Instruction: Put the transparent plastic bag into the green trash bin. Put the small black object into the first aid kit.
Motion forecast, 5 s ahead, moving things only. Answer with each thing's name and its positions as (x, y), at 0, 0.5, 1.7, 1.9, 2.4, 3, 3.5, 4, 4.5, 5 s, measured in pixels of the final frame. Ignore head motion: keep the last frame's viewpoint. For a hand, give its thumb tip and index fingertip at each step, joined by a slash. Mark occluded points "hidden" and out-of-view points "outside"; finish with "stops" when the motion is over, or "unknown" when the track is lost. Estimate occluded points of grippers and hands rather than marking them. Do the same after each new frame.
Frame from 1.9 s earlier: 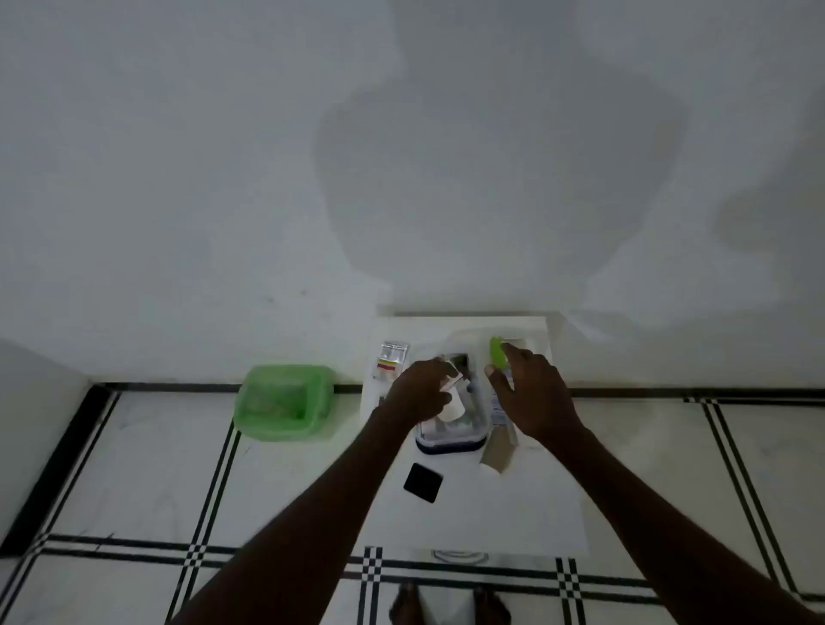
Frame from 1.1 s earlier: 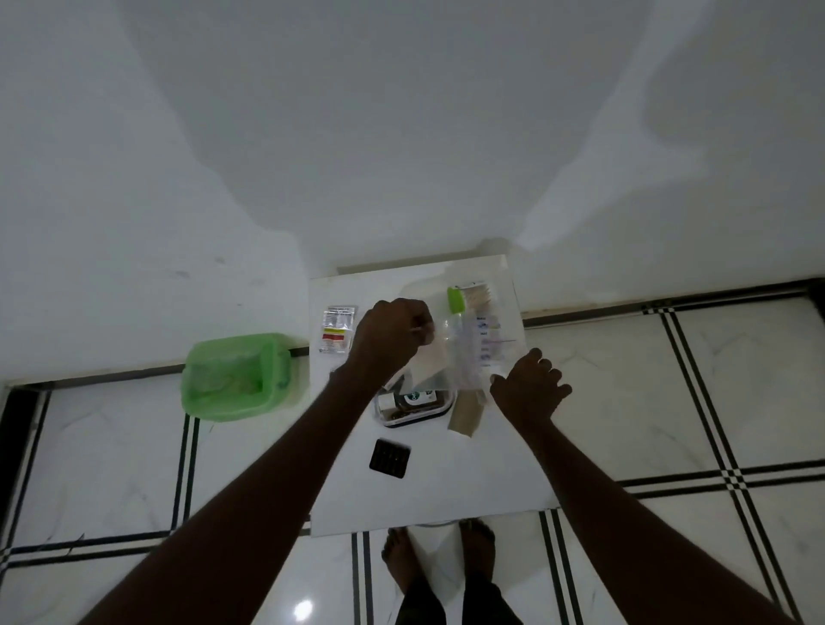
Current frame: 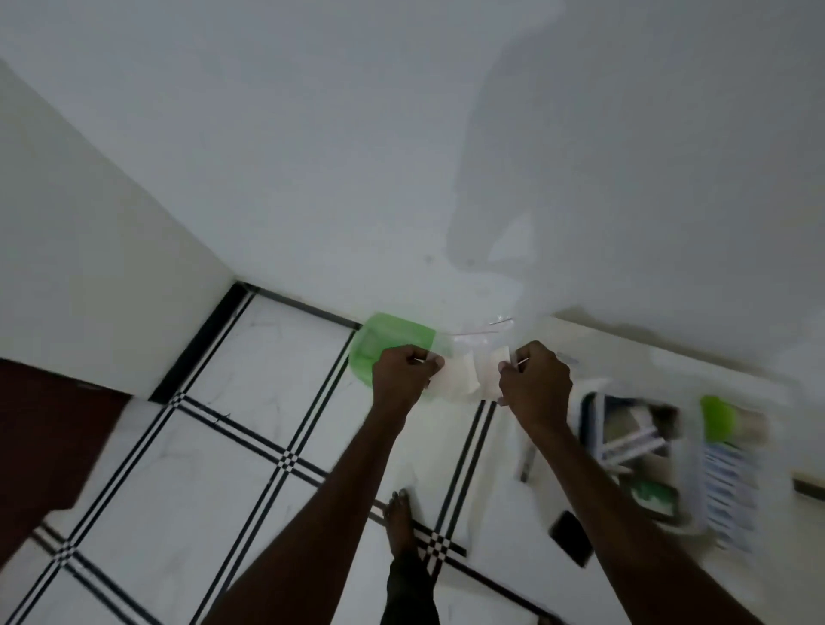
transparent plastic bag with pale pad: (454, 370) (395, 370) stops
transparent plastic bag with pale pad: (492, 366) (399, 355) hidden hidden hidden hidden hidden hidden hidden hidden
tan bandage roll: (672, 539) (672, 539) (672, 539) (672, 539) (672, 541) (689, 499) (620, 455) (617, 467) (641, 477) (665, 481)
small black blister pack: (571, 537) (571, 537) (571, 537) (571, 537) (571, 537) (580, 540) (558, 491) (642, 418) hidden hidden
left hand: (442, 362)/(434, 368) (368, 356)/(365, 364) (469, 308)/(489, 315) (581, 357)/(605, 371) (642, 455)/(657, 465) (571, 567)/(585, 537) (561, 494)/(560, 489) (636, 415)/(643, 405) (603, 422)/(608, 419) (624, 422)/(619, 408)
right hand: (501, 364)/(509, 367) (404, 362)/(404, 362) (520, 320)/(512, 319) (648, 372)/(634, 371) (659, 565)/(693, 530) (663, 496)/(714, 483) (624, 468)/(647, 447) (616, 482)/(637, 464) (638, 496)/(658, 476) (669, 474)/(692, 441)

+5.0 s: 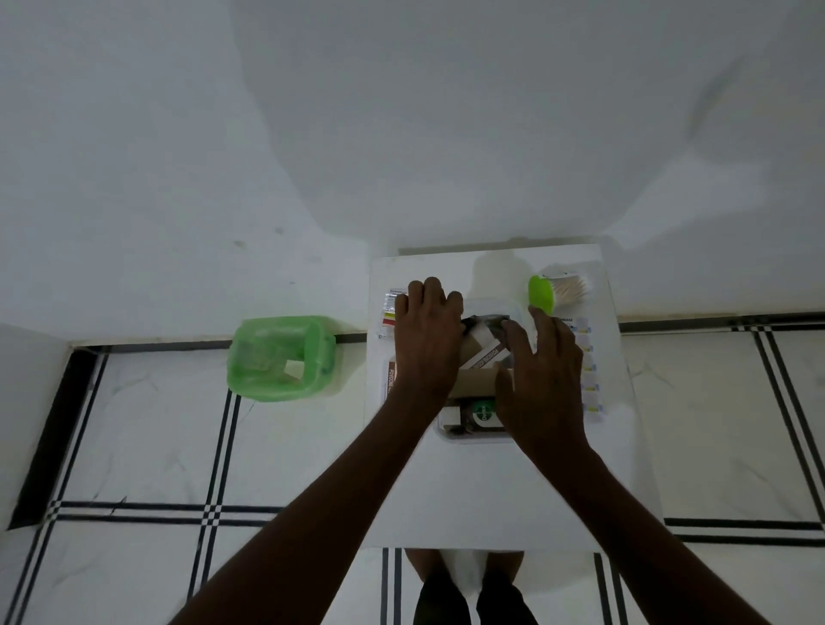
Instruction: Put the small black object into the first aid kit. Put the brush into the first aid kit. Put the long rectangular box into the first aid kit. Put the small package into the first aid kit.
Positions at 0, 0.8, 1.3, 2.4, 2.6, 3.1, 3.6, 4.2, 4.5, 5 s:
cotton swab jar with green lid: (558, 292) (554, 264) (473, 347) (484, 341) (484, 338) (468, 339) stops
long white box with red stripe: (392, 376) (395, 376) (397, 376) (517, 352) (517, 357) (511, 359) (509, 340) stops
small silver packet with red and yellow stripes: (391, 312) (391, 312) (391, 312) (391, 312) (391, 312) (391, 312) (391, 312) (399, 306) (401, 309) (488, 370)
strip of blue and white bandage packs: (586, 369) (586, 369) (586, 369) (586, 369) (586, 369) (586, 369) (586, 369) (586, 369) (586, 369) (554, 349)
left hand: (456, 336)/(446, 323) (463, 320)/(461, 294) (397, 392)/(394, 367) (480, 355)/(482, 326) (475, 371)/(468, 329) (469, 384)/(462, 334) (464, 372)/(464, 334) (405, 333)/(378, 315) (394, 319)/(389, 321) (475, 376)/(466, 363)
right hand: (505, 369)/(514, 328) (555, 288)/(560, 240) (469, 368)/(467, 319) (524, 314)/(530, 314) (518, 319)/(525, 322) (515, 353)/(527, 311) (500, 376)/(518, 326) (414, 333)/(434, 290) (438, 328)/(453, 301) (539, 368)/(594, 341)

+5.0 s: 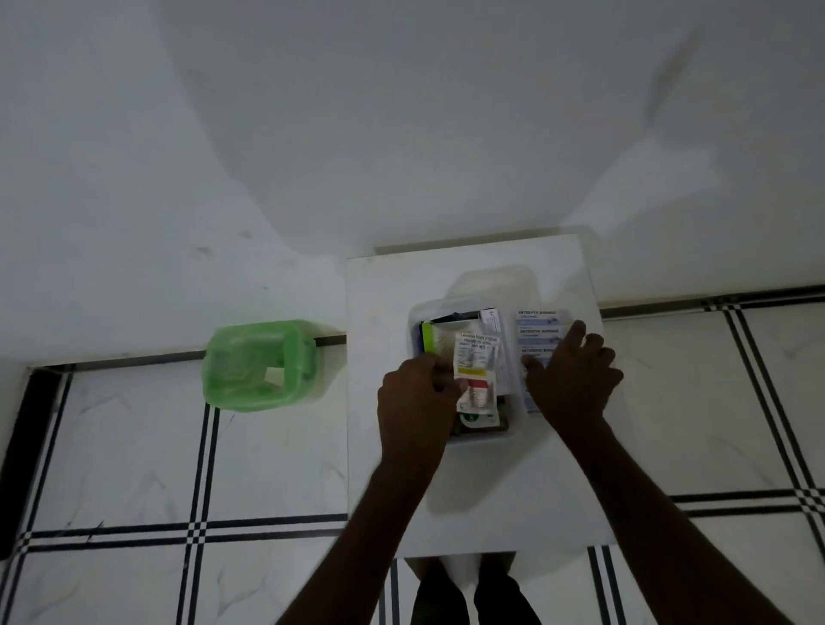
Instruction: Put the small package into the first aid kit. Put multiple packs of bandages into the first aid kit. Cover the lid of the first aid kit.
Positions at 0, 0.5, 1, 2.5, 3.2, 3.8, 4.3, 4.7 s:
small silver packet with red and yellow stripes: (476, 372) (485, 399) (490, 421) hidden hidden hidden hidden hidden
strip of blue and white bandage packs: (540, 345) (546, 363) (480, 344) (459, 350) hidden hidden hidden hidden
black lid with first aid label: hidden hidden hidden (501, 302) (472, 341) stops
clear plastic first aid box: (464, 370) (464, 370) (464, 370) (462, 344) hidden hidden hidden hidden
left hand: (462, 379)/(452, 366) (453, 368)/(438, 353) (455, 341)/(445, 322) (423, 350)/(423, 338) (423, 343)/(416, 330) (421, 337)/(414, 333) (440, 392)/(428, 388) (437, 389)/(423, 384)
right hand: (527, 364)/(580, 334) (549, 365)/(585, 344) (500, 336)/(511, 303) (493, 338)/(503, 318) (519, 326)/(521, 322) (509, 322)/(513, 324) (509, 377)/(516, 381) (506, 382)/(516, 386)

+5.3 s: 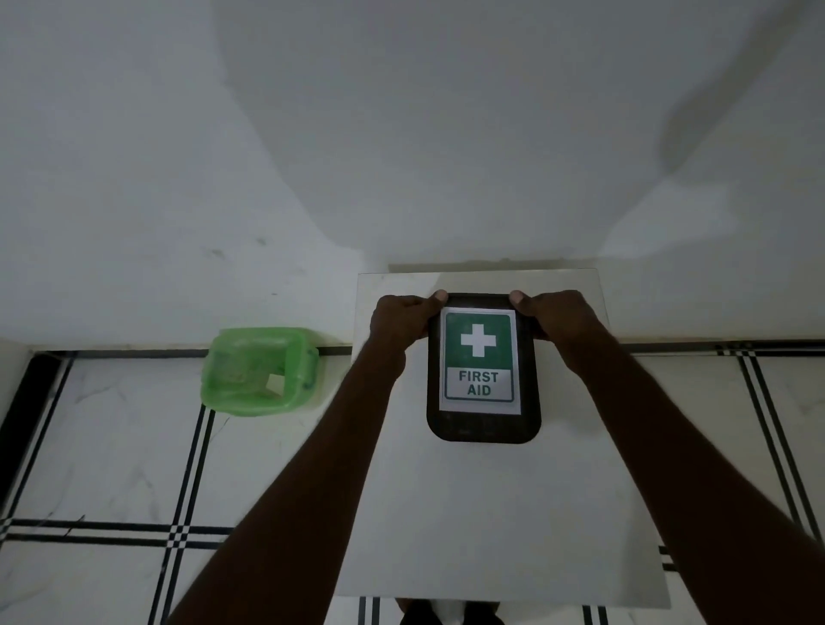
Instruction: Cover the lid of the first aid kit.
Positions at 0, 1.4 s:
left hand: (443, 293)/(437, 313) (435, 371)/(433, 360)
right hand: (512, 295)/(523, 313) (528, 372)/(531, 370)

